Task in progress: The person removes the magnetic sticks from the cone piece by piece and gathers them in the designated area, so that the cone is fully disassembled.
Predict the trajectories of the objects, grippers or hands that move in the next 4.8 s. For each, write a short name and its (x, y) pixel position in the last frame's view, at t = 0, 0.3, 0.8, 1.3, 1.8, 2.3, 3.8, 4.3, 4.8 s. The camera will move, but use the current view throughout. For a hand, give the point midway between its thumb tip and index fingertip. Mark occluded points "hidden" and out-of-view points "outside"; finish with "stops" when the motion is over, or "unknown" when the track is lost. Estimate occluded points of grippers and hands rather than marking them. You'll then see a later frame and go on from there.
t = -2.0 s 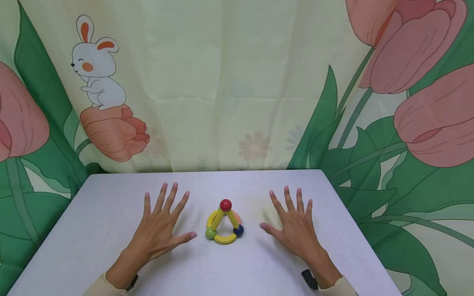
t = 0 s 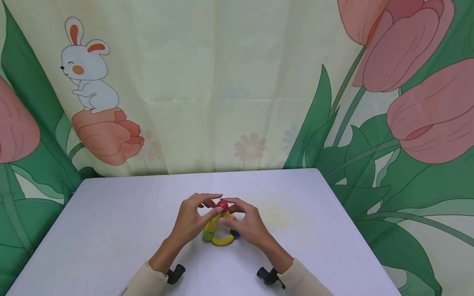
red magnetic ball: (222, 206) (222, 206) (222, 206) (216, 202) (213, 201) (191, 200) (140, 200) stops
left hand: (225, 204) (226, 206) (228, 207) (221, 202) (217, 202) (195, 201) (140, 201) stops

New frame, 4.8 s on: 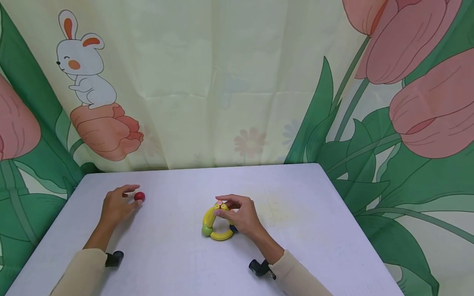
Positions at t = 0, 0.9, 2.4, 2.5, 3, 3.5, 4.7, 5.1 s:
straight yellow magnetic stick: (211, 218) (211, 218) (188, 225) (188, 227) (189, 231) (195, 229) stops
straight pink magnetic stick: (219, 203) (219, 203) (220, 204) (220, 204) (220, 204) (220, 203) (217, 207) (218, 214)
left hand: (141, 194) (211, 210) (179, 225) (177, 229) (178, 237) (204, 211) (220, 207) (219, 219)

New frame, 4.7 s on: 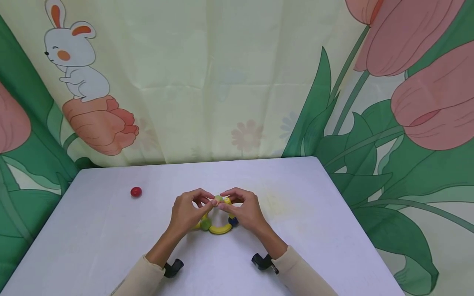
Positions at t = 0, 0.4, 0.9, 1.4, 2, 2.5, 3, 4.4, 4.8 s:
straight pink magnetic stick: (215, 202) (216, 209) (218, 214) stops
straight yellow magnetic stick: (229, 205) (230, 206) (230, 207) (231, 207) (233, 208) (236, 209) (246, 210) (250, 219) (252, 219)
left hand: (218, 202) (217, 214) (220, 224) (220, 227) (213, 225) (210, 225) (210, 226) (207, 224) (196, 228)
right hand: (221, 201) (224, 203) (224, 203) (224, 203) (226, 205) (237, 206) (252, 209) (257, 217) (239, 215)

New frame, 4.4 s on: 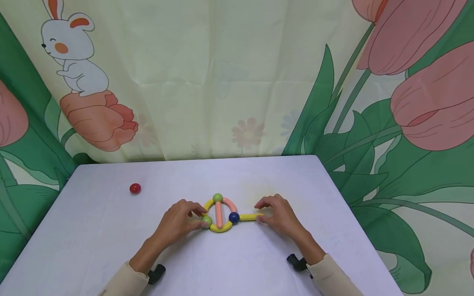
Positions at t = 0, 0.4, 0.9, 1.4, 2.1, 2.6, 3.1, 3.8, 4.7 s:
straight yellow magnetic stick: (194, 222) (194, 222) (189, 225) (189, 226) (192, 232) (192, 236) (184, 238) (162, 236) (128, 232)
left hand: (208, 221) (197, 225) (193, 228) (192, 229) (194, 235) (194, 238) (186, 238) (166, 234) (130, 232)
right hand: (257, 215) (240, 213) (218, 218) (210, 222) stops

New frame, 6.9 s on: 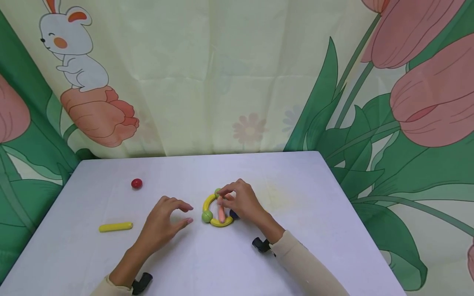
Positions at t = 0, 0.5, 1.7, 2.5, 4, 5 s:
straight pink magnetic stick: (221, 211) (221, 211) (219, 205) (210, 196) (186, 205) (127, 228)
left hand: (194, 217) (218, 221) (220, 215) (206, 199) (178, 208) (113, 233)

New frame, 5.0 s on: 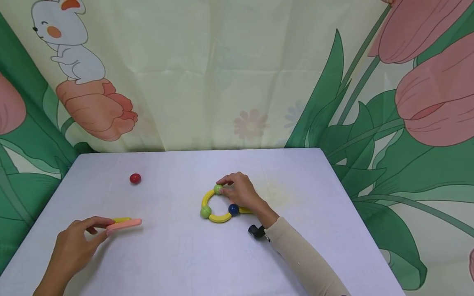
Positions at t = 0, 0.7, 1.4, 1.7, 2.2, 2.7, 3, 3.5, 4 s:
straight pink magnetic stick: (124, 224) (110, 235) stops
left hand: (111, 228) (98, 236) (95, 234) (98, 229) (162, 212) (213, 212) (228, 210) (235, 211) (237, 210)
right hand: (220, 189) (220, 189) (220, 189) (222, 188) (228, 192) (243, 202) (247, 207) (251, 212) (251, 216)

